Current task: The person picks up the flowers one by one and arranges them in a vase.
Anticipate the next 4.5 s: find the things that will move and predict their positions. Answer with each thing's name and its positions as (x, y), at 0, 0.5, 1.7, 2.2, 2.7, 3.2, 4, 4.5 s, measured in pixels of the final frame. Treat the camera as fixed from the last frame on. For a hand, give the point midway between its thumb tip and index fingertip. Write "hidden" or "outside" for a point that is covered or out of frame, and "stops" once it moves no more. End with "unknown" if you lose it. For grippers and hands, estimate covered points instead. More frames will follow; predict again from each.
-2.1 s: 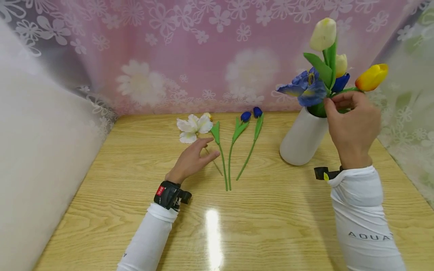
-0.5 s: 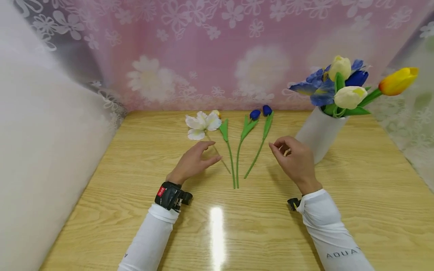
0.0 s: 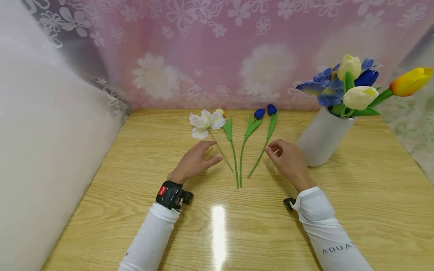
blue tulip: (272, 110) (271, 110) (260, 76) (230, 80) (237, 92) (310, 38) (343, 28) (330, 85)
right hand: (269, 149) (267, 154) (269, 142) (279, 123) (314, 104) (340, 85) (344, 107) (330, 124)

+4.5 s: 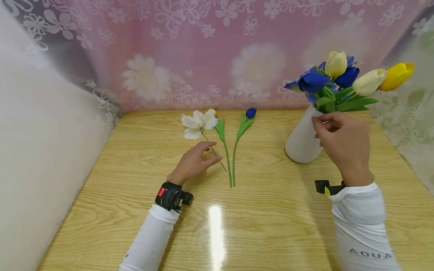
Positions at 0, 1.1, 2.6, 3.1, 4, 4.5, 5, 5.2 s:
blue tulip: (251, 113) (251, 113) (247, 113) (229, 103) (184, 74) (176, 101) (191, 112) (195, 103)
left hand: (222, 151) (213, 151) (199, 153) (201, 153) (207, 153) (210, 155) (212, 154) unknown
right hand: (317, 121) (264, 143) (237, 155) (239, 148) (254, 128) (274, 115) (294, 101) (300, 96)

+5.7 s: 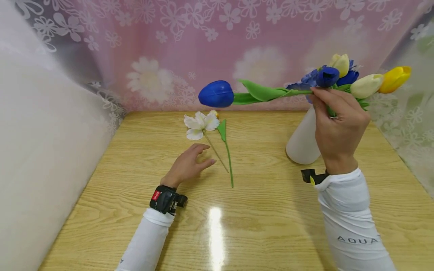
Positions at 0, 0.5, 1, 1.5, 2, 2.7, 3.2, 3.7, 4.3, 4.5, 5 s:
blue tulip: (216, 94) (247, 59) (276, 59) (364, 116) (348, 112) stops
pale yellow tulip with orange base: (215, 114) (215, 114) (215, 114) (215, 114) (215, 114) (215, 114) (215, 114) (214, 113) (215, 114) (211, 100) (210, 59)
right hand: (314, 91) (325, 94) (334, 104) (338, 122) (307, 137) (253, 151) (236, 156) (230, 157) (237, 157) (240, 151) (254, 131)

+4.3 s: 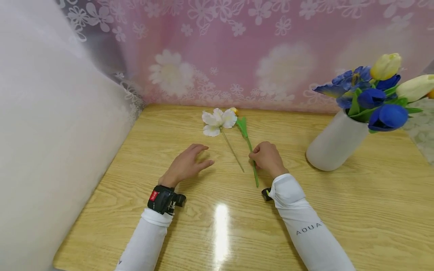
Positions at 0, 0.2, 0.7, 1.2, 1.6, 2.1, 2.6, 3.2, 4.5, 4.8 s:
pale yellow tulip with orange base: (235, 111) (231, 97) (236, 54) (209, 118) (239, 97) (280, 72) (322, 35) (342, 42) (338, 71) (338, 71)
left hand: (214, 155) (216, 155) (221, 155) (224, 154) (226, 155) (227, 154) (228, 154) (229, 154) (230, 155) (224, 156)
right hand: (254, 157) (258, 151) (275, 132) (303, 121) (335, 108) (357, 97) (363, 100) (367, 109) (328, 135) (285, 147)

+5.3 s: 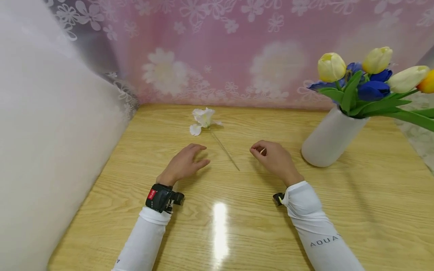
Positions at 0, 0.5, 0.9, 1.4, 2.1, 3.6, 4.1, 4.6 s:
white iris flower: (203, 119) (203, 119) (203, 119) (194, 123) (205, 87) (395, 58) hidden hidden
right hand: (254, 150) (232, 152) (227, 154) (227, 152) (257, 125) (368, 109) unknown

